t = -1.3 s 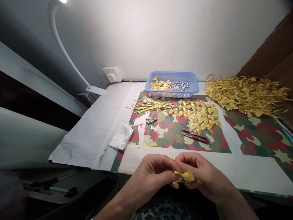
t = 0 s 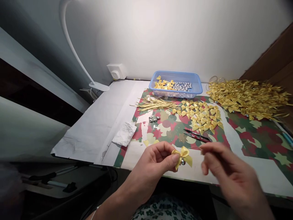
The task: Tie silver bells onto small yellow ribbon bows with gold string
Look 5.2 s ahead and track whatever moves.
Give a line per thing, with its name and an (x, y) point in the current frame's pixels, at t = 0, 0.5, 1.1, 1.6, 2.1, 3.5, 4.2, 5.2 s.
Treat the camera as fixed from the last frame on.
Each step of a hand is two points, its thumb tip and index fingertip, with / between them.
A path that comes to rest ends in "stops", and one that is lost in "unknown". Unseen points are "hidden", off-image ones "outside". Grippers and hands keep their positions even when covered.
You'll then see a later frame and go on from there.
yellow ribbon bow with silver bell: (183, 156) (183, 153) (185, 155) (186, 159) (186, 166) (183, 164) (182, 156) (182, 154)
left hand: (184, 155)/(179, 160) (183, 152)/(180, 156) (184, 154)/(182, 161) (186, 156)/(183, 162) (186, 162)/(186, 162) (184, 164)/(183, 161) (180, 150)/(180, 147) (174, 157)/(184, 153)
right hand: (207, 150)/(202, 146) (194, 158)/(191, 159) (192, 164)/(187, 163) (198, 172)/(193, 168) (190, 164)/(186, 171) (187, 158)/(188, 172) (188, 154)/(185, 164) (187, 156)/(186, 167)

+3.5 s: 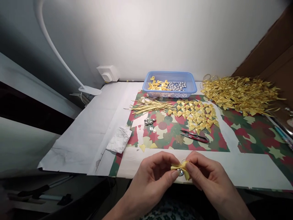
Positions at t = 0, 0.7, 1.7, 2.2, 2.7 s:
yellow ribbon bow with silver bell: (182, 169) (180, 161) (181, 158) (182, 162) hidden
left hand: (182, 170)/(181, 166) (178, 155)/(178, 151) (172, 162)/(182, 157) (179, 163)/(183, 160) (180, 170)/(186, 164)
right hand: (185, 162)/(187, 177) (186, 158)/(184, 168) (186, 160)/(186, 172) (188, 169)/(180, 173) (194, 138)/(184, 137)

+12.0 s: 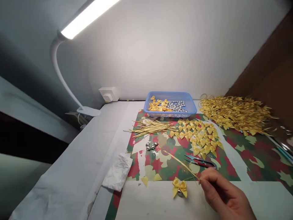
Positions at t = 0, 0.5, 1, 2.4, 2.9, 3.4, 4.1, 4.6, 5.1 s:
gold string: (184, 166) (178, 175) (172, 186) (188, 202) (188, 215) outside (190, 214) (188, 210) (186, 208)

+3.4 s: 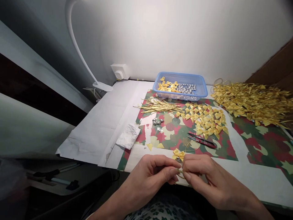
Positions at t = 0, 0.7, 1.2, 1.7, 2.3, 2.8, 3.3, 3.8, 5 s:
gold string: (180, 173) (181, 169) (180, 166) (179, 165) (182, 164) (181, 164) (182, 164) (186, 166) (177, 164)
left hand: (180, 170)/(187, 171) (180, 170)/(184, 169) (178, 170)/(178, 161) (178, 171)/(182, 164) (181, 165)/(186, 174) (181, 165)/(188, 172) (181, 165)/(186, 171) (182, 168)/(186, 174) (176, 161)/(179, 168)
right hand: (185, 173)/(199, 186) (186, 169)/(182, 176) (184, 166)/(182, 173) (186, 166)/(184, 174) (188, 165)/(186, 174) (186, 163)/(185, 173) (187, 161)/(188, 172) (204, 148)/(195, 147) (183, 151)/(181, 156)

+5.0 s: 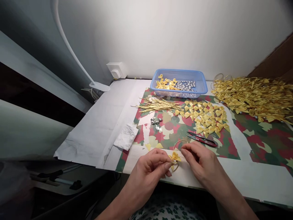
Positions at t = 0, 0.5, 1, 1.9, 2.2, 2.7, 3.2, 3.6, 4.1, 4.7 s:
yellow ribbon bow with silver bell: (175, 158) (175, 158) (175, 158) (175, 158) (175, 158) (175, 158) (175, 158) (172, 161) (179, 159) (186, 165)
gold string: (175, 166) (176, 166) (177, 168) (176, 170) (176, 170) (176, 170) (175, 169) (175, 165) (180, 167) (186, 177)
left hand: (174, 163)/(178, 170) (172, 165)/(178, 173) (172, 168)/(179, 177) (174, 172)/(179, 177) (172, 169)/(179, 177) (173, 169)/(181, 175) (176, 168)/(179, 171) (172, 167)/(175, 171) (176, 171)/(182, 175) (185, 169)/(188, 172)
right hand: (181, 151)/(179, 157) (180, 166)/(179, 176) (180, 166)/(177, 174) (183, 168)/(179, 175) (184, 168)/(178, 176) (183, 167)/(177, 174) (182, 159)/(179, 164) (176, 153)/(176, 160) (183, 154)/(183, 161) (186, 160)/(186, 170)

